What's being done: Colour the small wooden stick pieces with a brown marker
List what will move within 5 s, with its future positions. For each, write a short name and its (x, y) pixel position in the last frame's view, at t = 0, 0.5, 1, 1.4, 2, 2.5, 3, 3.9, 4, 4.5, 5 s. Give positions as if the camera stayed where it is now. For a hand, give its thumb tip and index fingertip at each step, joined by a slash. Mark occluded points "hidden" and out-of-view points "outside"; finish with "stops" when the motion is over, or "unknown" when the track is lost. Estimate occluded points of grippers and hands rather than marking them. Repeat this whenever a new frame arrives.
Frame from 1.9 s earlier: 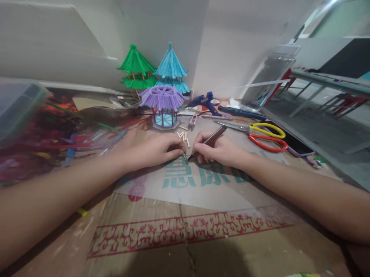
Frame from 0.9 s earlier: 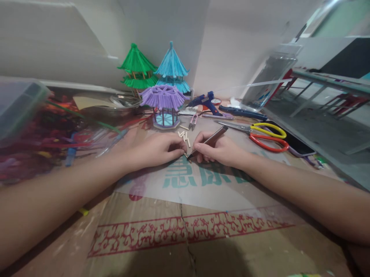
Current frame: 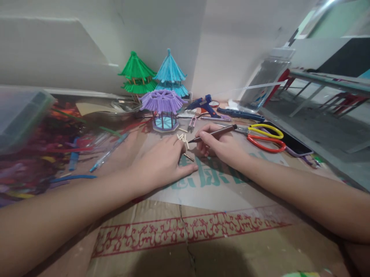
brown marker: (213, 134) (211, 133) (216, 135) (209, 141) stops
left hand: (195, 167)/(182, 157) (198, 162)/(183, 154) (191, 161)/(183, 153) stops
right hand: (197, 132)/(199, 139) (196, 131)/(199, 137) (200, 133)/(201, 138) (192, 144)/(197, 145) stops

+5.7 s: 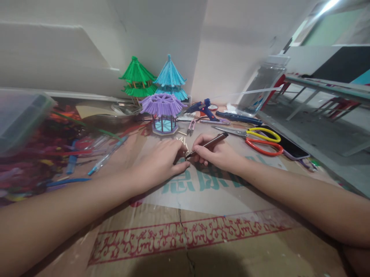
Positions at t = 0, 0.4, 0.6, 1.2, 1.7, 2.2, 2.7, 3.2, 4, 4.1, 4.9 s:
left hand: (188, 163)/(183, 157) (188, 164)/(183, 156) (188, 163)/(183, 156) (188, 164)/(183, 156) (188, 164)/(183, 156) (188, 163)/(182, 158) (188, 164)/(182, 158) (188, 163)/(182, 159) (188, 164)/(182, 159) (187, 164)/(181, 160) (186, 165)/(175, 155)

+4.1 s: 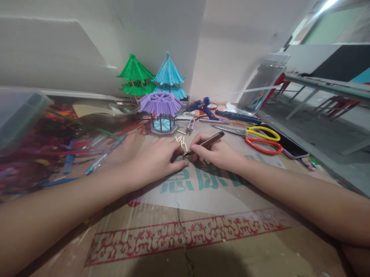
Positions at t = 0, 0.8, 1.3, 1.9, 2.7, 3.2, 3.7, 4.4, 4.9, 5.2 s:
left hand: (186, 163)/(180, 159) (185, 164)/(174, 155) (182, 168)/(176, 167) (170, 173)/(180, 166) (169, 175)/(176, 170) (169, 174)/(180, 167) stops

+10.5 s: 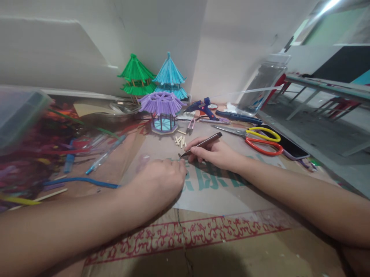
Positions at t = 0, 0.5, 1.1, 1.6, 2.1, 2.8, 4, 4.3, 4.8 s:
left hand: (168, 176)/(176, 171) (168, 175)/(176, 172) (168, 175)/(175, 171) (182, 169)/(169, 155) (183, 162)/(175, 156) (183, 159)/(178, 150) stops
right hand: (189, 150)/(184, 151) (189, 150)/(185, 151) (188, 150)/(184, 151) (189, 150)/(183, 150) (189, 150)/(183, 151) (191, 145)/(187, 146) (189, 147)/(187, 149) (190, 144)/(188, 145) (190, 144)/(187, 144)

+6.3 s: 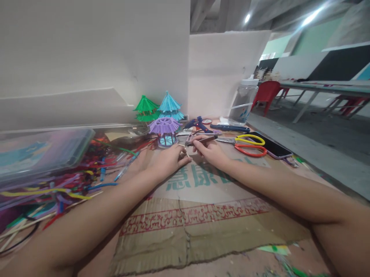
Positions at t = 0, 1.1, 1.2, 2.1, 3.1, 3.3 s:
brown marker: (202, 140) (201, 142) (201, 141) (195, 150) (191, 168) (192, 167)
left hand: (190, 159)/(184, 156) (191, 159)/(188, 154) (191, 159)/(188, 155) (172, 179)/(175, 178) (174, 186)/(178, 182) (175, 185)/(182, 178)
right hand: (193, 141)/(191, 143) (191, 142)/(190, 144) (191, 142)/(190, 144) (185, 154)/(184, 156) (179, 170)/(173, 171) (180, 168)/(174, 168)

